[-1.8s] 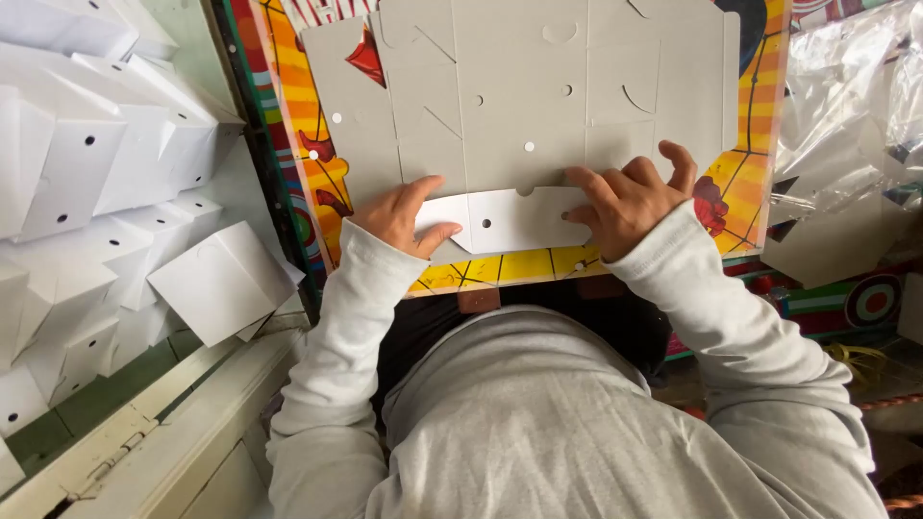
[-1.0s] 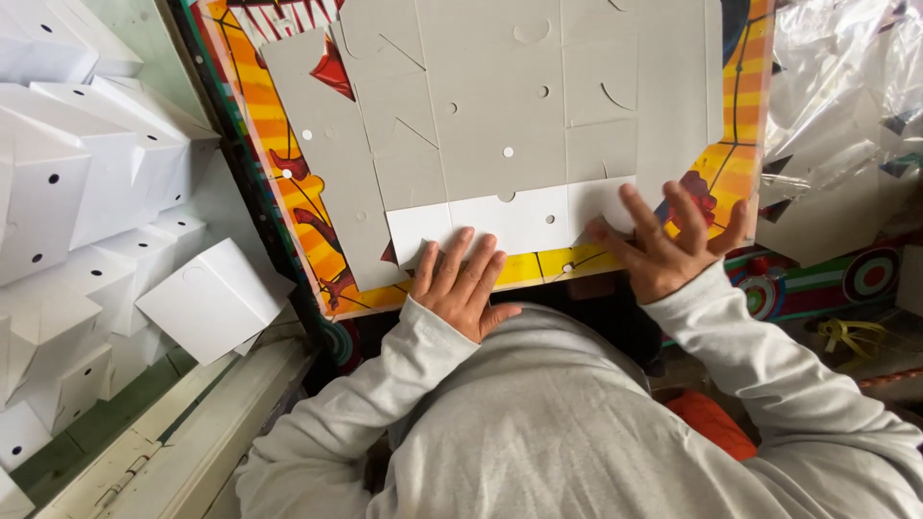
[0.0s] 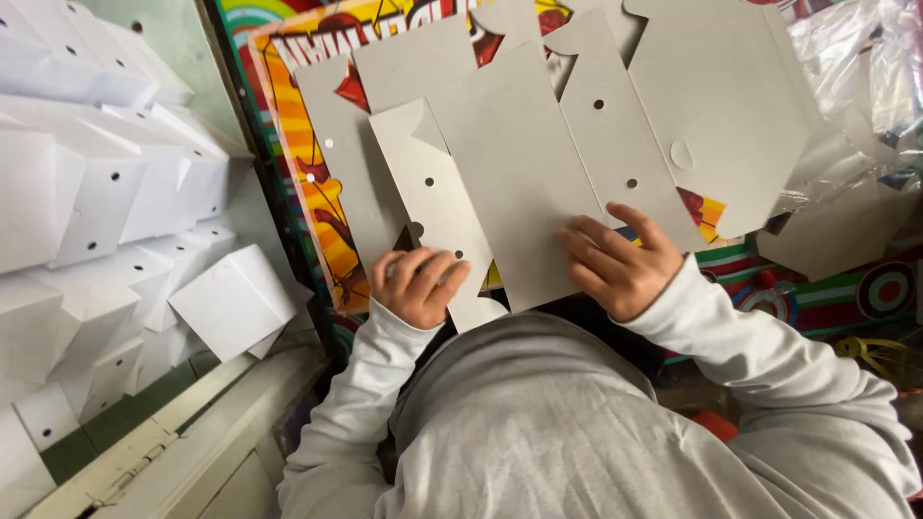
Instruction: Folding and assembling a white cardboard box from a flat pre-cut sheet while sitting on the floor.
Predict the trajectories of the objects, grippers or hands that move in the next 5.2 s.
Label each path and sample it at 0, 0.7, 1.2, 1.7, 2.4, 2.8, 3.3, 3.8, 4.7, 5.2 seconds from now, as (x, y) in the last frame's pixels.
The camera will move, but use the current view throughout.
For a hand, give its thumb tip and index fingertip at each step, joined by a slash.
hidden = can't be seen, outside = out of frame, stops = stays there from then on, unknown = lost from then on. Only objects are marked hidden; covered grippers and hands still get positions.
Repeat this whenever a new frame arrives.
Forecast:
die-cut white cardboard box sheet: (584, 159) (559, 122) (562, 124) (562, 121) (560, 131) (511, 150) (503, 151) (495, 153) (466, 179) (463, 179)
left hand: (451, 270)/(465, 265) (462, 242)/(402, 175) (486, 240)/(444, 169) (495, 242)/(448, 160) (531, 227)/(538, 219) (468, 262)/(469, 259) (477, 273)/(475, 280) (442, 280)/(441, 278) (511, 266)/(511, 282) (510, 268)/(508, 288)
right hand: (564, 259)/(568, 266) (540, 213)/(533, 153) (496, 249)/(477, 157) (527, 227)/(525, 119) (606, 289)/(598, 224) (589, 246)/(562, 232) (520, 243)/(544, 143) (599, 202)/(627, 127) (575, 240)/(589, 203) (531, 258)/(569, 172)

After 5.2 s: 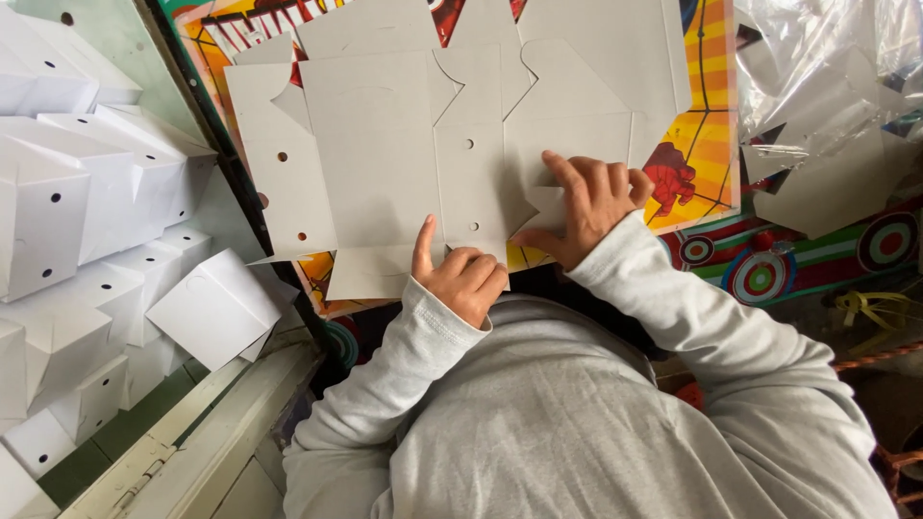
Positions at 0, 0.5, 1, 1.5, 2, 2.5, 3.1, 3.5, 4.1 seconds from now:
die-cut white cardboard box sheet: (437, 166) (438, 168) (433, 162) (455, 184) (443, 199) (445, 200) (464, 132) (487, 77) (488, 81)
left hand: (494, 260)/(494, 280) (522, 305)/(492, 275) (572, 252)/(558, 272) (555, 310)/(563, 247) (499, 224)/(495, 152) (501, 218)/(521, 165) (335, 327)/(299, 306) (497, 268)/(498, 259) (491, 273)/(489, 264)
right hand: (517, 243)/(551, 149) (622, 239)/(669, 147) (601, 113)/(621, 66) (571, 151)/(598, 125) (569, 217)/(559, 209) (626, 212)/(614, 193) (652, 149)/(653, 159) (590, 230)/(667, 167) (540, 260)/(535, 251)

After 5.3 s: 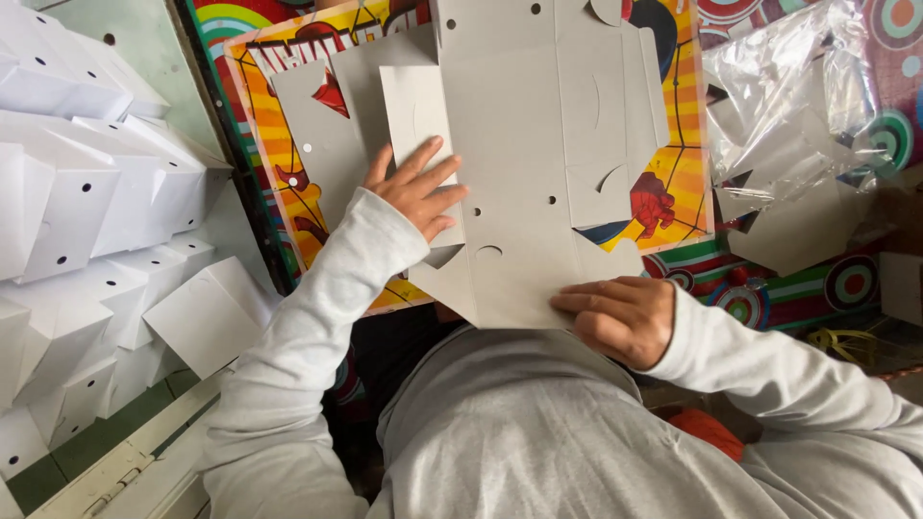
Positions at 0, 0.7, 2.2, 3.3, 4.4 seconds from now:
die-cut white cardboard box sheet: (508, 151) (477, 102) (475, 88) (511, 188) (507, 123)
left hand: (450, 218)/(462, 189) (428, 184)/(404, 194) (472, 218)/(488, 198) (459, 219)/(473, 234) (396, 105)/(445, 89)
right hand: (576, 332)/(582, 332) (506, 87)/(511, 74) (558, 196)/(554, 181) (635, 304)/(618, 309) (589, 65)/(588, 36)

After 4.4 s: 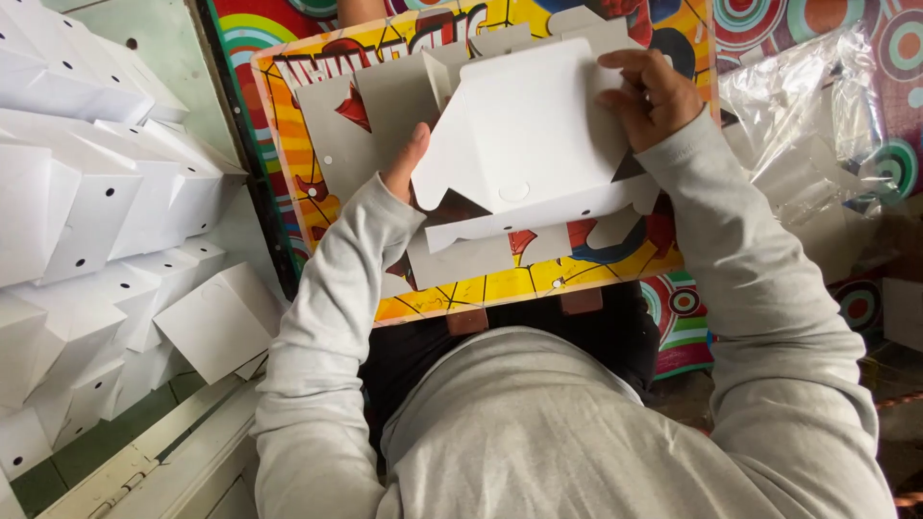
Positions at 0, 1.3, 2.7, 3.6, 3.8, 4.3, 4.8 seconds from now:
die-cut white cardboard box sheet: (526, 144) (520, 132) (566, 167) (505, 108) (484, 135) (481, 164) (482, 141)
left hand: (420, 123)/(466, 109) (524, 267)/(520, 181) (357, 198)/(322, 152) (397, 186)/(373, 156) (449, 283)/(445, 263) (515, 322)/(508, 317) (490, 295)/(476, 247)
right hand: (608, 91)/(608, 64) (561, 252)/(549, 198) (678, 219)/(668, 243) (902, 8)/outside (602, 332)/(655, 252) (511, 299)/(501, 279) (517, 254)/(520, 205)

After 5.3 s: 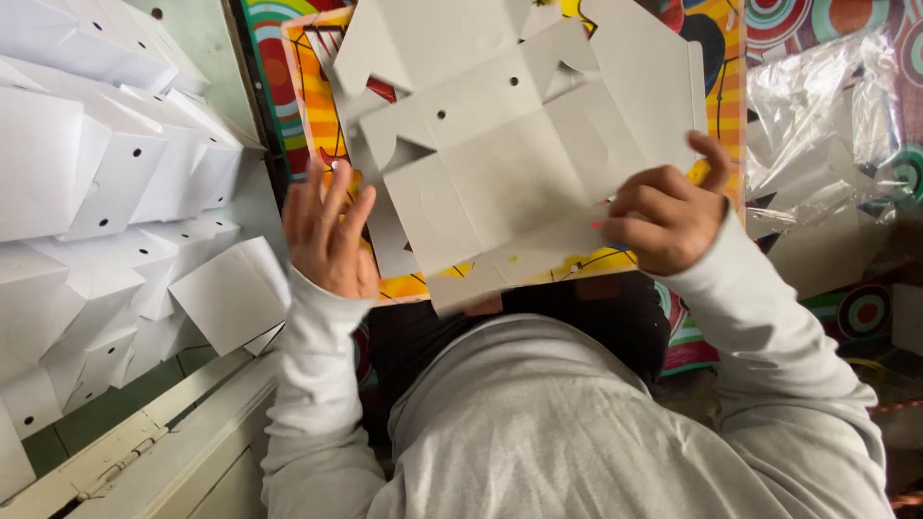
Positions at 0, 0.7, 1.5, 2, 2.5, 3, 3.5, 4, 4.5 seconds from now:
die-cut white cardboard box sheet: (487, 130) (526, 142) (476, 168) (465, 169) (462, 167) (463, 163) (461, 159) (470, 167) (466, 148)
left hand: (337, 241)/(375, 187) (494, 247)/(543, 207) (523, 268)/(538, 245) (513, 249)/(531, 238) (513, 242)/(527, 233) (513, 247)/(525, 237) (508, 244)/(521, 233) (474, 247)/(489, 233) (486, 211)/(476, 174)
right hand: (608, 223)/(608, 234) (717, 140)/(676, 146) (611, 270)/(604, 242) (618, 262)/(594, 215) (628, 207)/(605, 189) (573, 213)/(613, 104) (625, 195)/(675, 100) (564, 241)/(549, 228) (541, 198)/(549, 186)

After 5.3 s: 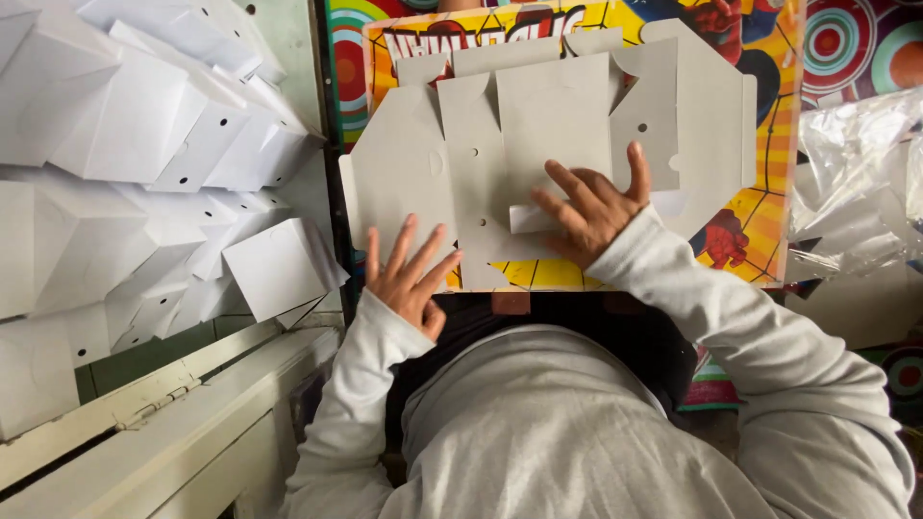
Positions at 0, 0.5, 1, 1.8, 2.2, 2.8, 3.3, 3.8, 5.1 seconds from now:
die-cut white cardboard box sheet: (516, 166) (548, 172) (557, 159) (551, 150) (548, 152) (569, 141) (569, 127) (572, 136) (563, 119)
left hand: (430, 299)/(463, 252) (492, 282)/(505, 243) (514, 259)/(506, 246) (515, 225)/(515, 198) (511, 236)/(510, 198) (466, 258)/(479, 240) (474, 238)/(473, 211) (414, 211)/(388, 175) (524, 256)/(504, 238)
right hand: (541, 228)/(535, 189) (584, 229)/(585, 179) (552, 253)/(548, 237) (529, 222)/(531, 221) (532, 257)/(524, 212) (581, 189)/(589, 151) (517, 212)/(520, 193) (547, 250)/(538, 247) (538, 266)/(540, 262)

